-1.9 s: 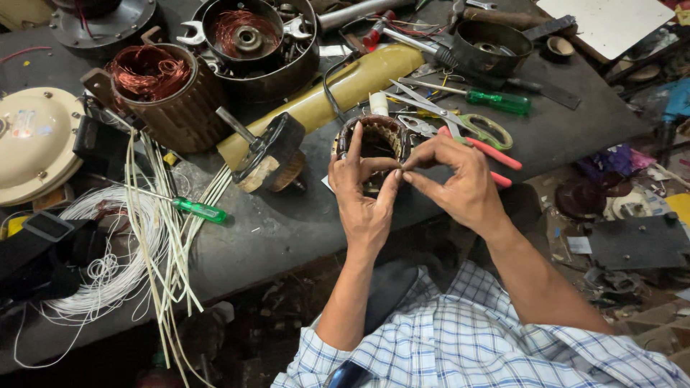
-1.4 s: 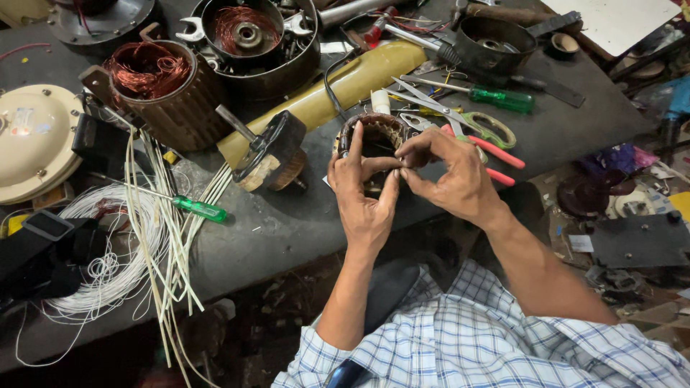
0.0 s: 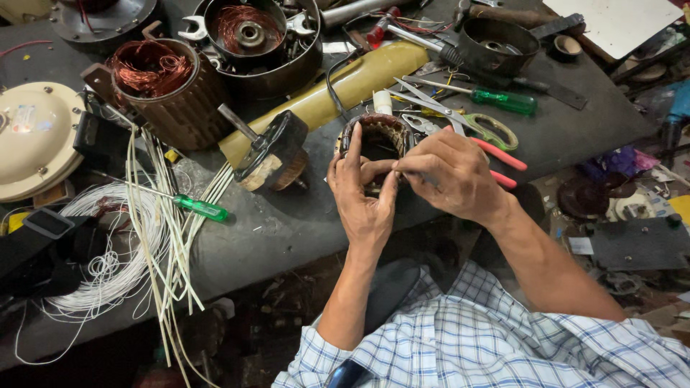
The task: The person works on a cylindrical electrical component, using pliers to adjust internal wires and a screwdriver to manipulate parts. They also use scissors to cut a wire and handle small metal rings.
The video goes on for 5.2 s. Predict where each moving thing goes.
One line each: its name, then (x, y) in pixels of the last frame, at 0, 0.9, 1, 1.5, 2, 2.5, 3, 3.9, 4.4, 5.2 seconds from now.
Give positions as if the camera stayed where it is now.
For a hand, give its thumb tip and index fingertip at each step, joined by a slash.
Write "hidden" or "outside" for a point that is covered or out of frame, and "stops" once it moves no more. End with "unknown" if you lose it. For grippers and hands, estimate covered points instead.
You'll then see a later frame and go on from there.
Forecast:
red-handled pliers: (433, 130) (433, 130) (433, 130) (433, 130) (433, 130) (433, 130) (433, 130) (453, 133) (483, 156) (482, 203)
left hand: (398, 172)/(356, 127) (399, 171)/(362, 126) (400, 171)/(361, 126) (403, 171)/(360, 126) (404, 173)/(361, 125) (404, 172)/(359, 126) (407, 175)/(358, 126) (409, 175)/(366, 125) stops
right hand: (403, 173)/(405, 161) (414, 165)/(415, 156) (415, 165)/(414, 154) (415, 165)/(414, 152) (430, 157)/(426, 147) (412, 175)/(405, 151) (414, 173)/(413, 153) (483, 179)/(485, 134) (516, 188)/(517, 166) (481, 246)/(467, 230)

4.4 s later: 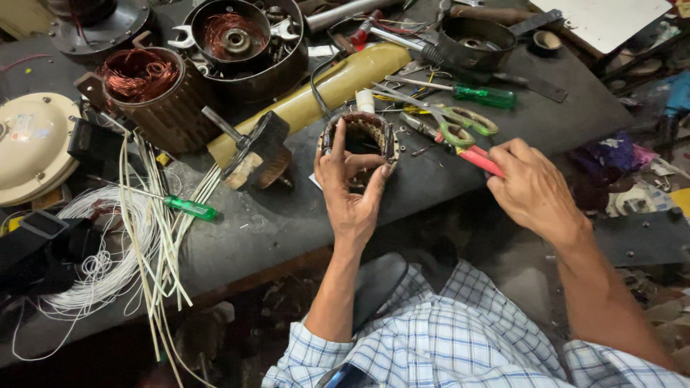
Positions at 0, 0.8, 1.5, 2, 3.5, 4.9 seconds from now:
red-handled pliers: (451, 145) (453, 193) (428, 193) (429, 196) (432, 199) (432, 144)
left hand: (389, 168)/(340, 124) (387, 165)/(339, 122) (384, 165)/(337, 119) (385, 166)/(336, 119) (381, 169)/(337, 121) (373, 164)/(332, 118)
right hand: (494, 179)/(494, 157) (463, 237)/(450, 222) (441, 223)/(432, 205) (445, 233)/(438, 227) (450, 244)/(433, 222) (457, 143)/(443, 139)

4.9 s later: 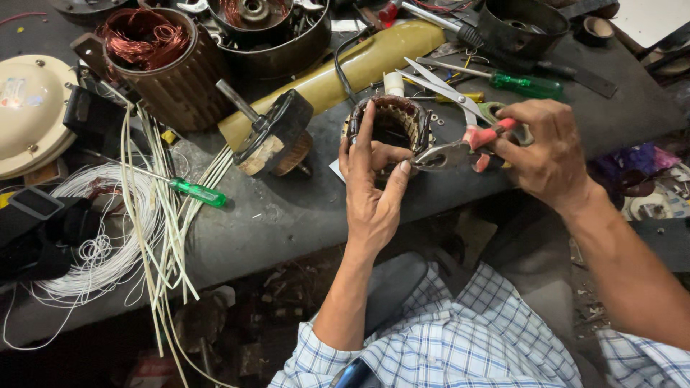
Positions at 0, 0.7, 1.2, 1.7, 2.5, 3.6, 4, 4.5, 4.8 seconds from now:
red-handled pliers: (472, 143) (484, 148) (460, 212) (454, 211) (455, 211) (505, 93) (497, 99) stops
right hand: (497, 144)/(482, 138) (500, 159)/(499, 146) (470, 268)/(449, 239) (457, 254)/(448, 230) (462, 255)/(453, 236) (505, 127)/(523, 98) (417, 176)/(424, 154) (421, 168)/(432, 162) (418, 169)/(444, 166)

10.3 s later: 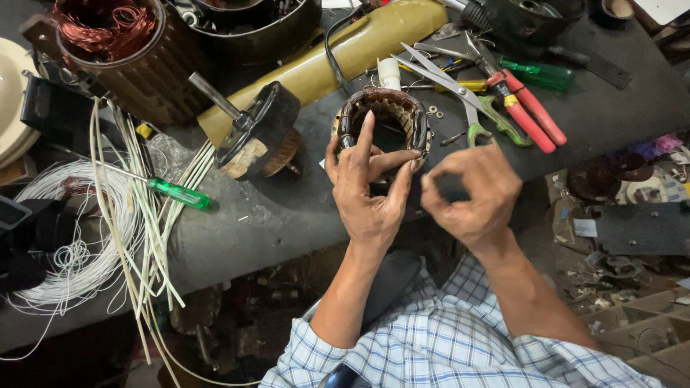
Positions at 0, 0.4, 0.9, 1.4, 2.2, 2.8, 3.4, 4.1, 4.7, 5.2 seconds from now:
green-handled scissors: (468, 96) (468, 96) (468, 96) (469, 97) (531, 54) (663, 204) outside (510, 169) (467, 160) (464, 157)
left hand: (412, 159)/(369, 111) (413, 158)/(372, 108) (413, 161)/(372, 108) (410, 164)/(369, 107) (408, 167)/(370, 112) (406, 162)/(371, 108) (404, 158)/(362, 107) (409, 163)/(368, 111) (415, 164)/(381, 106) (417, 164)/(384, 107)
right hand: (428, 174)/(439, 169) (424, 158)/(434, 146) (423, 178)/(438, 160) (468, 146)/(480, 107) (612, 76)/(593, 66) (652, 226)/outside outside (476, 174)/(528, 135) (443, 161)/(487, 139) (420, 171)/(480, 129)

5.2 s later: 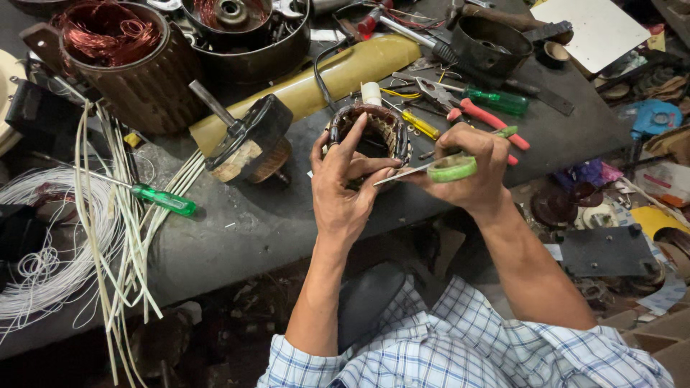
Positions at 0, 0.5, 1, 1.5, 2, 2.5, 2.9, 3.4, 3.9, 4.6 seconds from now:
green-handled scissors: (437, 166) (458, 172) (436, 163) (466, 166) (433, 161) (450, 163) (447, 170) (525, 84) (516, 108) (511, 112)
small wound motor stator: (368, 141) (367, 140) (367, 141) (367, 138) (368, 140) (369, 139) (369, 138) (378, 138) (392, 137) (392, 137)
left hand: (395, 169)/(366, 116) (393, 170)/(364, 116) (392, 167)/(365, 115) (394, 168)/(365, 115) (393, 166)/(365, 115) (393, 167)/(366, 114) (394, 166)/(367, 115) (396, 168)/(379, 118) (381, 103)/(360, 48) (393, 22)/(400, 5)
right hand: (398, 177)/(449, 139) (417, 182)/(462, 159) (400, 173)/(455, 135) (424, 180)/(485, 132) (399, 176)/(455, 132) (415, 178)/(467, 132) (416, 185)/(464, 135) (516, 101)/(558, 56) (517, 111)/(535, 73) (526, 111)/(530, 95)

